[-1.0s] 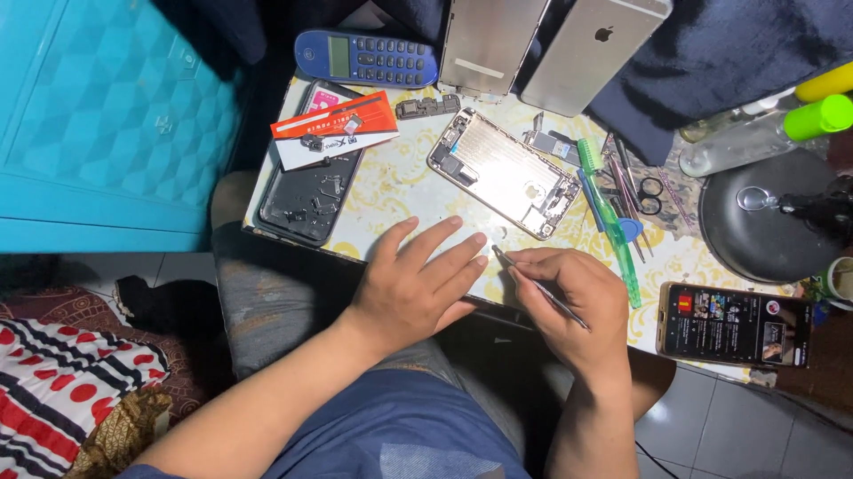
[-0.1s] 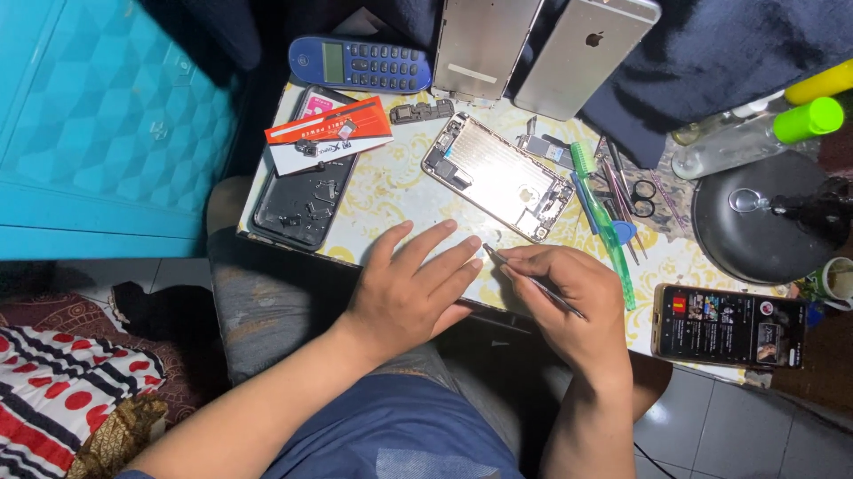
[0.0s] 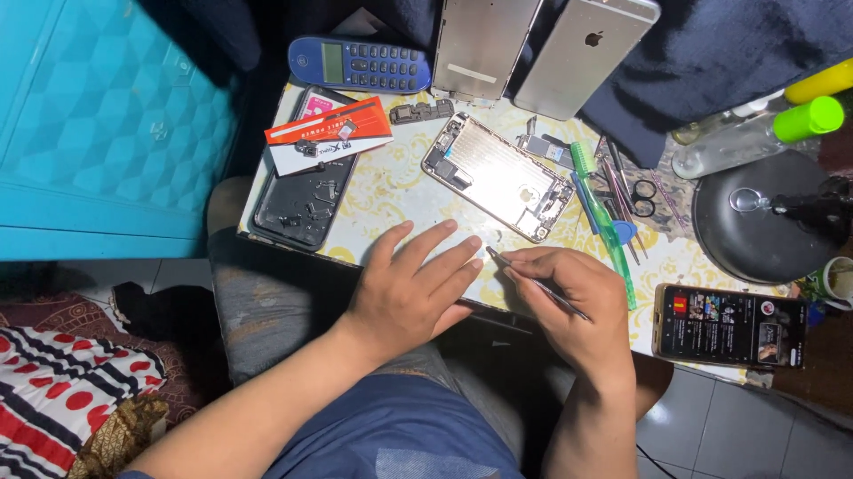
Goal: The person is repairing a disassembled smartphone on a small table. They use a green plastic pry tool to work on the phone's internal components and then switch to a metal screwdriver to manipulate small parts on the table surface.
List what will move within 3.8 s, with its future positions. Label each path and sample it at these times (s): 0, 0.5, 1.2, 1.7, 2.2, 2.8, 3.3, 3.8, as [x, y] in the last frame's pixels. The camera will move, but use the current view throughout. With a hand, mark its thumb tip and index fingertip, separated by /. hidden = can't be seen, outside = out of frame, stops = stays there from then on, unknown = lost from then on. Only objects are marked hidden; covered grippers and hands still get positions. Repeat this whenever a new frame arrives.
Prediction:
thin metal screwdriver: [540, 285] [542, 286] [540, 287] [541, 291] [539, 289] [606, 396] hidden hidden
left hand: [479, 305]/[477, 267] [480, 304]/[477, 268] [481, 306]/[475, 268] [483, 307]/[475, 269] [483, 309]/[477, 270] [476, 304]/[485, 264] [488, 319]/[493, 253] [490, 320]/[494, 255]
right hand: [512, 269]/[518, 277] [515, 274]/[520, 279] [509, 268]/[518, 276] [509, 271]/[522, 282] [510, 271]/[521, 281] [566, 376]/[564, 357] unknown

